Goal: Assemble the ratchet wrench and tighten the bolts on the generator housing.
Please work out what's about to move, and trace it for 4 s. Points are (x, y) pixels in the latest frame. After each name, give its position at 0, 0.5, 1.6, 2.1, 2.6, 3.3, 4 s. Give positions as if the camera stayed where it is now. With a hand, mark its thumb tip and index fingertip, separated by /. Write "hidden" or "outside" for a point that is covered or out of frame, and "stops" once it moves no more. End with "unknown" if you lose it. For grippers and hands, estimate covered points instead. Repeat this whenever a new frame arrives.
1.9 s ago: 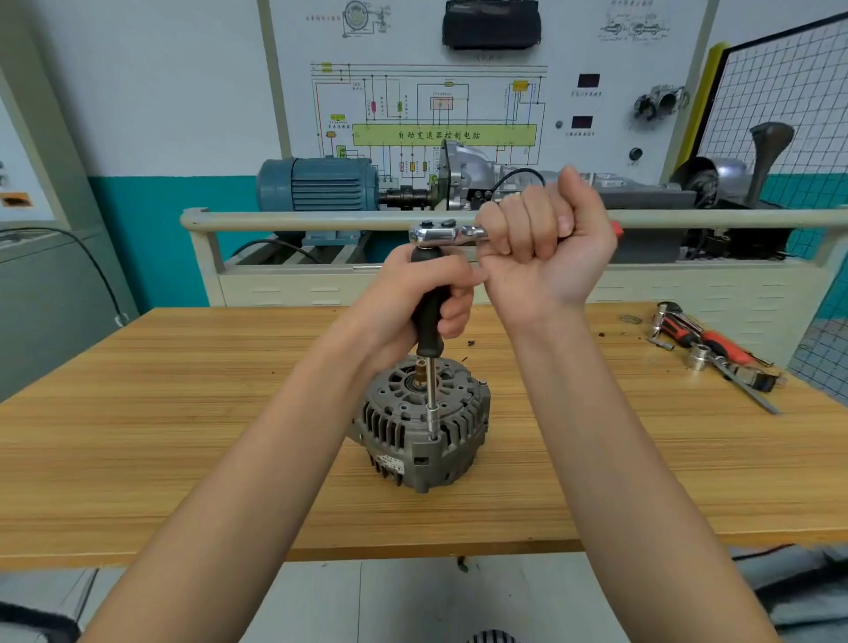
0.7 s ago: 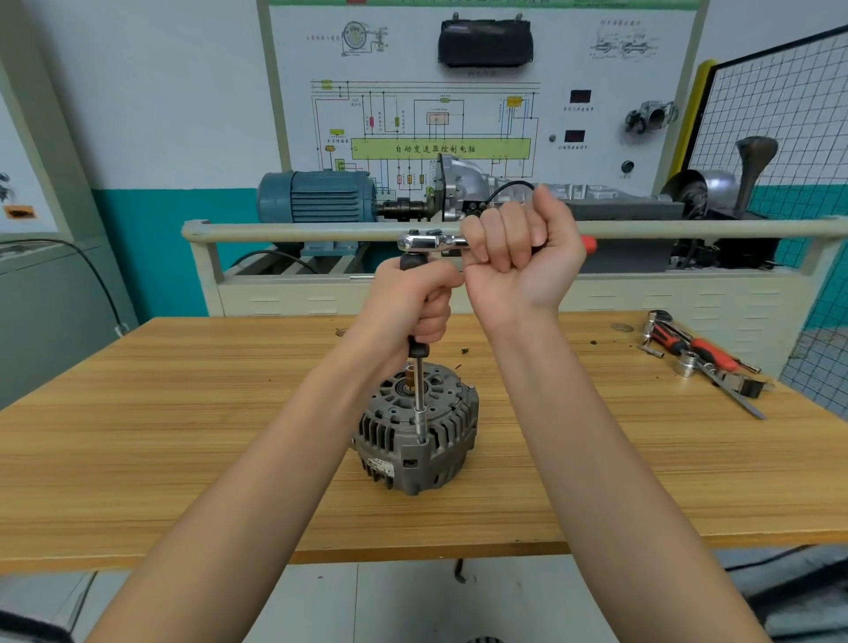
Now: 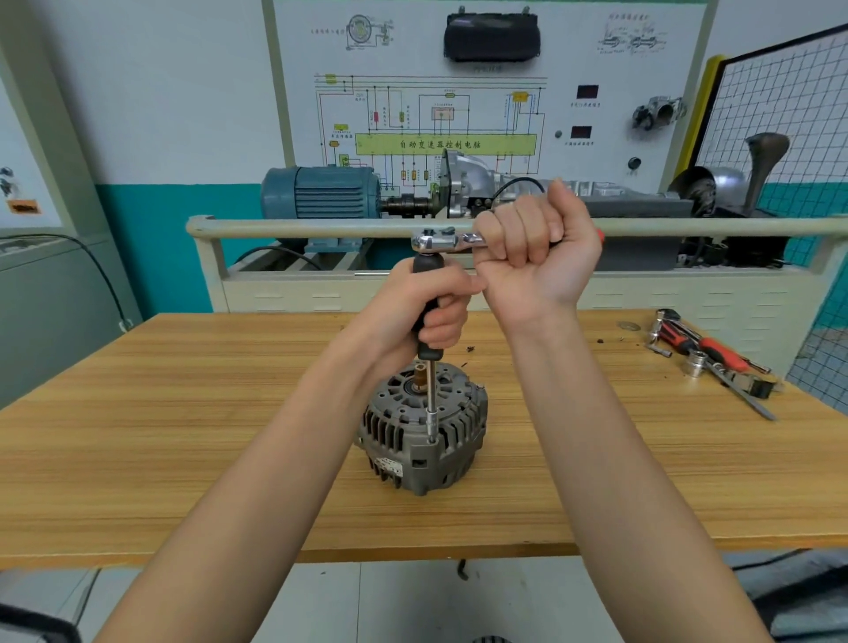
left hand: (484, 288)/(444, 303) (456, 273)/(438, 287) (464, 287)/(440, 294) (461, 276)/(431, 279) (476, 280)/(445, 286) (464, 250)/(452, 277) (454, 279)/(430, 283)
right hand: (544, 185)/(559, 240) (486, 222)/(500, 290) (508, 191)/(536, 262) (526, 183)/(539, 255) (524, 182)/(551, 253) (458, 218)/(470, 283) (514, 189)/(525, 253)

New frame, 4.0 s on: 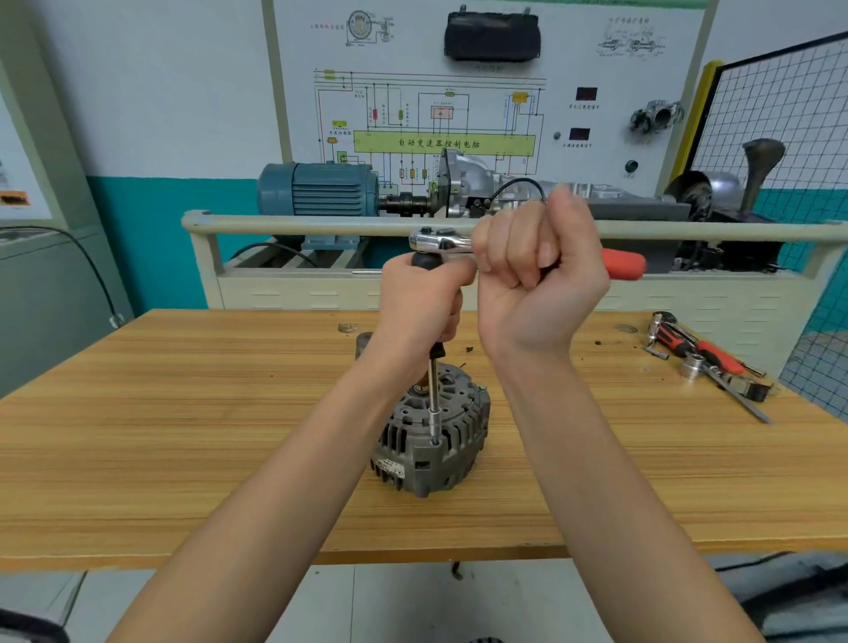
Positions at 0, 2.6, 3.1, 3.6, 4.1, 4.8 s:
left hand: (460, 279)/(438, 283) (487, 283)/(450, 297) (485, 242)/(465, 277) (478, 280)/(446, 287) (474, 284)/(449, 291) (481, 249)/(467, 288)
right hand: (529, 189)/(540, 255) (548, 188)/(562, 240) (481, 218)/(495, 286) (535, 180)/(547, 254) (519, 192)/(537, 258) (488, 224)/(488, 283)

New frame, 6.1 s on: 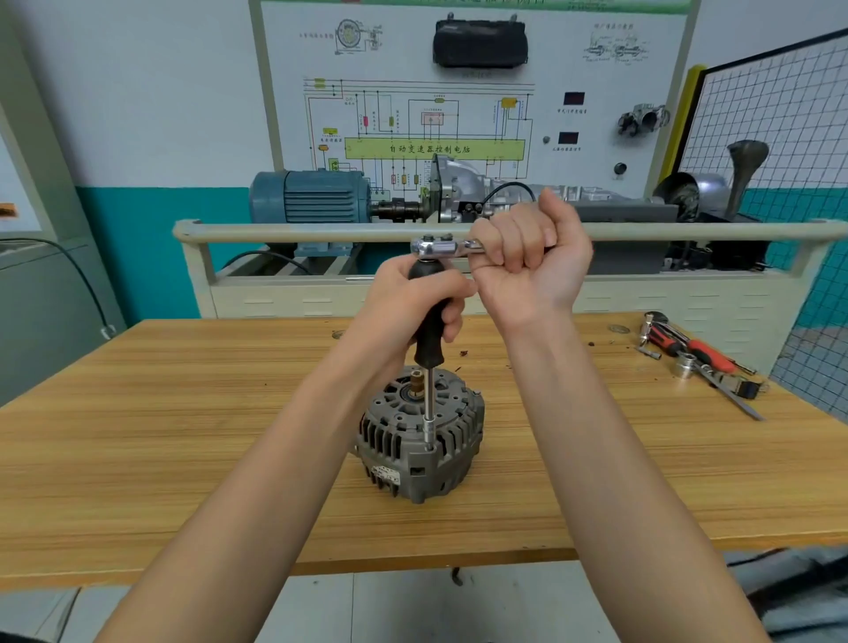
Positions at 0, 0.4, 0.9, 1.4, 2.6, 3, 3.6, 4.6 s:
left hand: (476, 291)/(451, 298) (453, 271)/(446, 281) (477, 290)/(446, 291) (456, 270)/(441, 284) (465, 289)/(440, 295) (464, 280)/(429, 298) (474, 280)/(443, 292) (479, 293)/(440, 300)
right hand: (535, 193)/(554, 246) (481, 206)/(497, 273) (531, 191)/(552, 242) (483, 216)/(497, 281) (515, 188)/(543, 259) (533, 192)/(546, 250) (540, 186)/(554, 253) (527, 193)/(543, 245)

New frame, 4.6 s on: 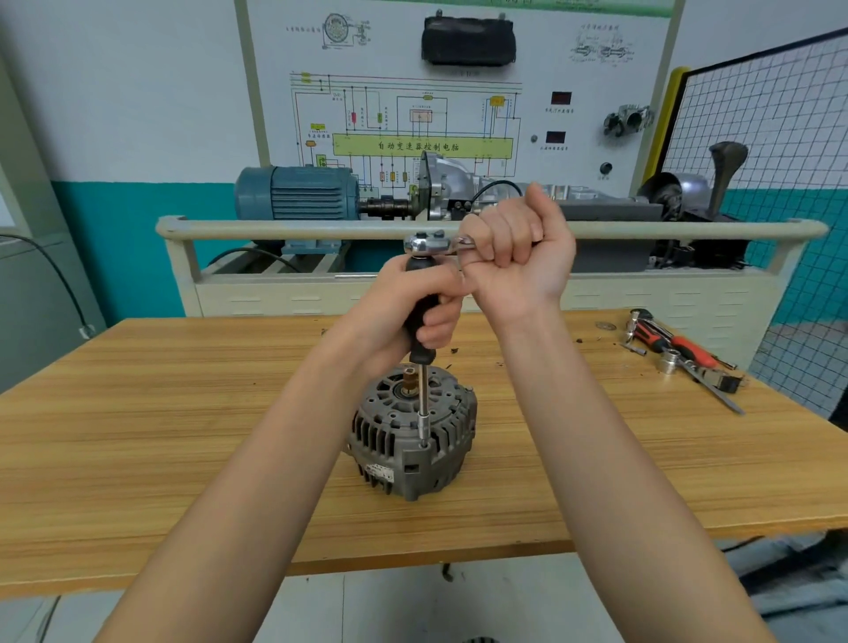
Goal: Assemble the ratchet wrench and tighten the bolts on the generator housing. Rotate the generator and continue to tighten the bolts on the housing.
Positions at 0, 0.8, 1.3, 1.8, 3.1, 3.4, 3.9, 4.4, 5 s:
red-handled ratchet wrench with socket extension: (427, 248) (418, 246) (417, 245) (423, 248) (324, 310) (331, 337) (317, 334) (331, 333) (329, 333)
gray metal generator: (413, 434) (413, 434) (413, 434) (413, 434) (405, 428) (400, 428) (393, 417) (393, 422) (400, 421)
left hand: (474, 290)/(436, 297) (464, 285)/(429, 290) (451, 279)/(427, 288) (455, 287)/(425, 287) (373, 336)/(339, 341) (381, 356)/(361, 351) (368, 355)/(346, 352) (376, 356)/(359, 346) (375, 357)/(358, 348)
right hand: (521, 191)/(537, 243) (509, 180)/(532, 247) (504, 186)/(513, 252) (506, 183)/(531, 246) (378, 406)/(384, 375) (383, 368)/(382, 370) (390, 370)/(383, 370) (404, 439)/(395, 427) (435, 350)/(431, 336)

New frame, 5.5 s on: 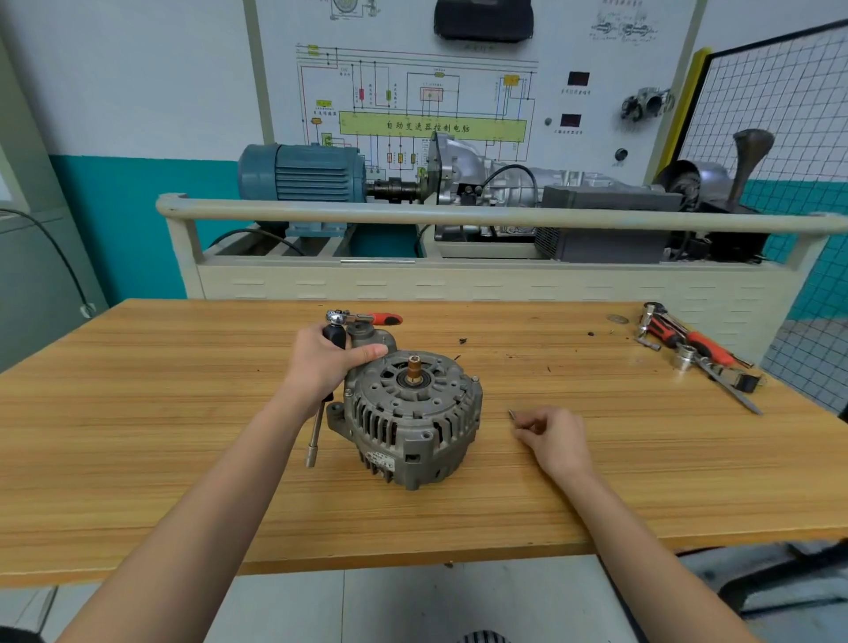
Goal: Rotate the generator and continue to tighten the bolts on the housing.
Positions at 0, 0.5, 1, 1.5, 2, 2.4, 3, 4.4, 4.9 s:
red-handled ratchet wrench with socket extension: (338, 322) (335, 316) (342, 283) (346, 328) (325, 331) (318, 332) (326, 335) (267, 204) (280, 238)
gray metal generator: (411, 415) (411, 415) (405, 417) (410, 420) (372, 414) (365, 418) (353, 417) (318, 432) (337, 438)
left hand: (387, 347)/(366, 339) (377, 326)/(362, 339) (367, 288)/(367, 304) (396, 348)/(373, 357) (367, 362)/(356, 356) (371, 363)/(357, 358) (371, 365)/(359, 359) (341, 222)/(304, 240) (338, 263)/(296, 268)
right hand: (513, 432)/(512, 422) (514, 416)/(509, 405) (405, 419)/(415, 357) (419, 442)/(414, 360) (355, 431)/(397, 351) (377, 425)/(398, 339) (362, 423)/(389, 358) (366, 189)/(347, 205) (324, 370)/(314, 359)

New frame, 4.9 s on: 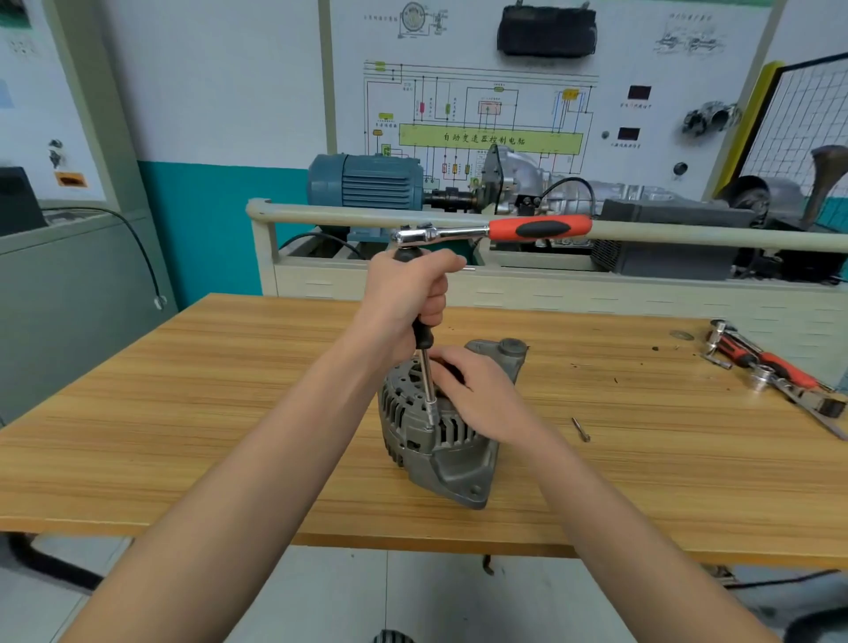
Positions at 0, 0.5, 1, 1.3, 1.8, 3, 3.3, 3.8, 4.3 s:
red-handled ratchet wrench with socket extension: (416, 243) (424, 244) (474, 250) (462, 250) (468, 247) (467, 248) (472, 253) (476, 250) (479, 249)
gray metal generator: (445, 427) (448, 421) (461, 416) stops
left hand: (461, 267)/(432, 269) (466, 269)/(436, 273) (498, 277)/(478, 287) (487, 279)/(467, 285) (493, 294)/(469, 288) (486, 285)/(467, 286) (483, 282)/(476, 287) (520, 291)/(477, 295) (488, 280)/(477, 277)
right hand: (427, 365)/(413, 354) (435, 366)/(420, 361) (589, 239)/(544, 203) (595, 184)/(611, 240) (599, 199)/(616, 257) (592, 206)/(597, 271) (580, 235)/(579, 306) (560, 214)/(588, 250) (591, 215)/(577, 276)

